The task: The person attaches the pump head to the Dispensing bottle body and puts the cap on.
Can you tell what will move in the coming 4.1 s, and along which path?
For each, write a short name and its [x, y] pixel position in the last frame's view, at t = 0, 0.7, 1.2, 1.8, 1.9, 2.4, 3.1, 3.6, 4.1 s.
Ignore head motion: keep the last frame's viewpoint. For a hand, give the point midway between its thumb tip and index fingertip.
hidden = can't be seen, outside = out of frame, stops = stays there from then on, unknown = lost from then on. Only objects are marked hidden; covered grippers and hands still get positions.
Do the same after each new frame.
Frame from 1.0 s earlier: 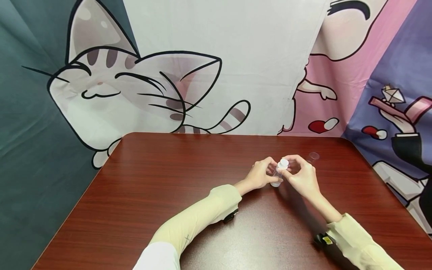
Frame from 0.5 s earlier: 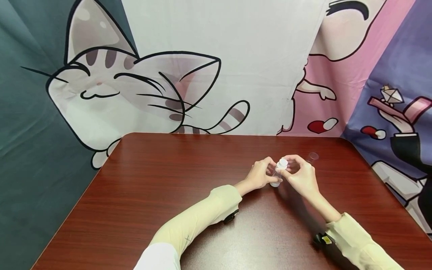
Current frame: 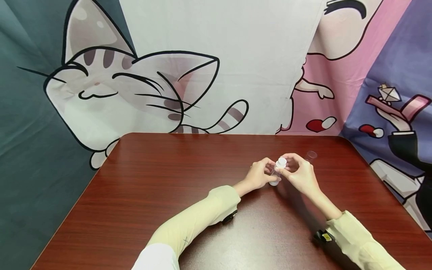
right hand: [280, 164] [280, 165] [279, 165] [286, 165] [290, 163] [304, 155] [310, 151] stops

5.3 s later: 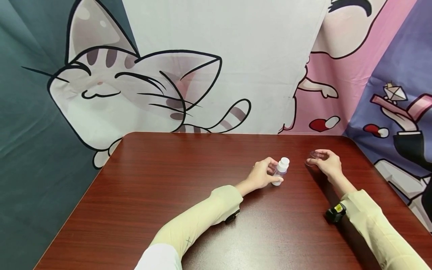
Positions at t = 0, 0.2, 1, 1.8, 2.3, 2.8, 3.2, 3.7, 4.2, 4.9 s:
clear plastic cap: [313, 158] [312, 158] [305, 159] [298, 161] [297, 160] [298, 158] [299, 156] [299, 153] [296, 152] [290, 152]
right hand: [313, 156] [312, 156] [304, 157] [296, 159] [295, 158] [295, 155] [296, 152] [298, 150] [295, 149] [289, 150]

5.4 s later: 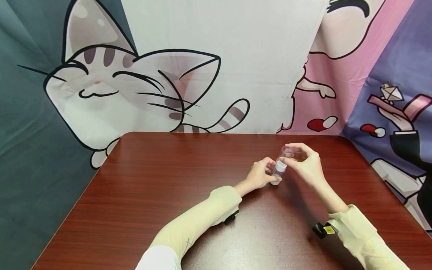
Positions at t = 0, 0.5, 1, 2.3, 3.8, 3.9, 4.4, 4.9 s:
right hand: [285, 152] [284, 155] [283, 157] [282, 160] stops

